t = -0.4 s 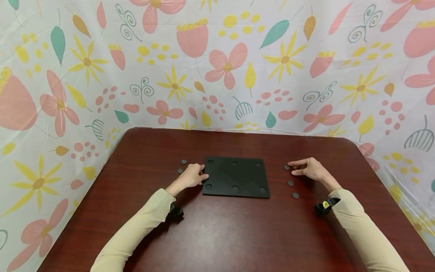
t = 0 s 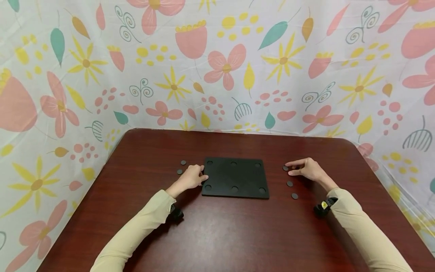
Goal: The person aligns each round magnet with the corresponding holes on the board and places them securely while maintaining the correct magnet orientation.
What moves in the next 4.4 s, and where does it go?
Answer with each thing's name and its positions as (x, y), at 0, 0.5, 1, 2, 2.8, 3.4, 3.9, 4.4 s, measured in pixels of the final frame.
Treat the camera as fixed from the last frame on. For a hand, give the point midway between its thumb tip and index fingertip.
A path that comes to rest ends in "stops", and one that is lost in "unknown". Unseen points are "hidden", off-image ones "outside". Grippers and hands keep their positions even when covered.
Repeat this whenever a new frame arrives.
round dark gray magnet: (285, 168) (285, 168) (285, 167) (280, 158) (273, 157) (271, 157) (268, 155) (264, 155)
right hand: (294, 169) (293, 169) (293, 168) (286, 159) (279, 158) (276, 158) (274, 156) (270, 156)

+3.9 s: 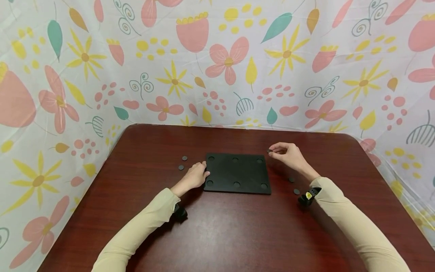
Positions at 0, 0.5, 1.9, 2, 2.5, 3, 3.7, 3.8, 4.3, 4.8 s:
round dark gray magnet: (271, 151) (266, 151) (257, 151) (256, 150) (251, 149) (248, 149) (244, 150) (243, 150) stops
right hand: (276, 152) (272, 152) (263, 152) (262, 151) (257, 151) (254, 151) (250, 151) (250, 151) (248, 152) (246, 151)

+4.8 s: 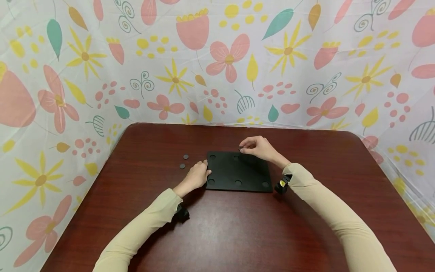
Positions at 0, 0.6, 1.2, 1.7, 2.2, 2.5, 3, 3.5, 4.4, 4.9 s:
round dark gray magnet: (241, 147) (238, 148) (235, 148) (232, 148) (231, 149) (229, 148) (228, 147) (226, 148) (221, 150) (216, 153)
right hand: (247, 149) (245, 149) (241, 149) (239, 149) (236, 149) (235, 149) (234, 148) (232, 149) (227, 152) (223, 154)

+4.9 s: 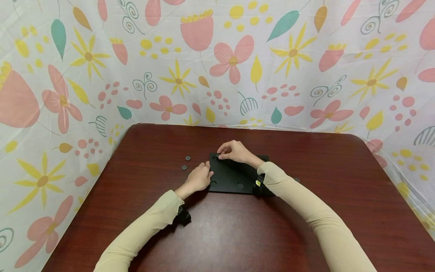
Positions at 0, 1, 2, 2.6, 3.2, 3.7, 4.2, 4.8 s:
right hand: (225, 156) (222, 159) (228, 153) (242, 150) (252, 152) (263, 151) (272, 151) (280, 151)

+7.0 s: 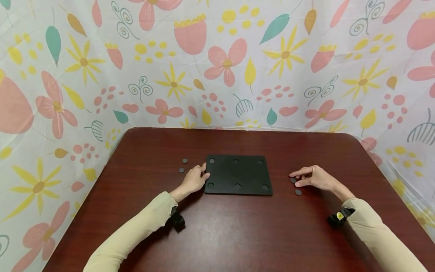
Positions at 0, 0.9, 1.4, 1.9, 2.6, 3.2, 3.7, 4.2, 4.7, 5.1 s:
round dark gray magnet: (293, 180) (292, 179) (292, 174) (288, 166) (278, 160) (269, 157) (260, 156) (253, 156) (248, 155) (245, 155)
right hand: (299, 180) (299, 180) (298, 176) (293, 168) (283, 161) (274, 159) (267, 158) (259, 157) (253, 156) (250, 157)

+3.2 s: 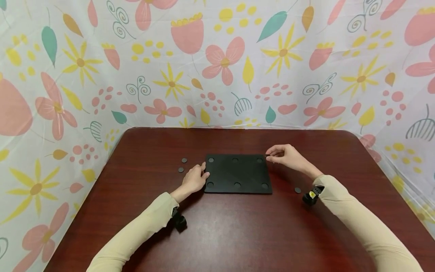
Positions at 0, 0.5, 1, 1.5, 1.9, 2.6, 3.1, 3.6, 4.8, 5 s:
round dark gray magnet: (268, 156) (259, 155) (252, 154) (247, 154) (244, 154) (238, 158) (236, 158) stops
right hand: (274, 158) (266, 157) (258, 156) (252, 155) (249, 156) (245, 159) stops

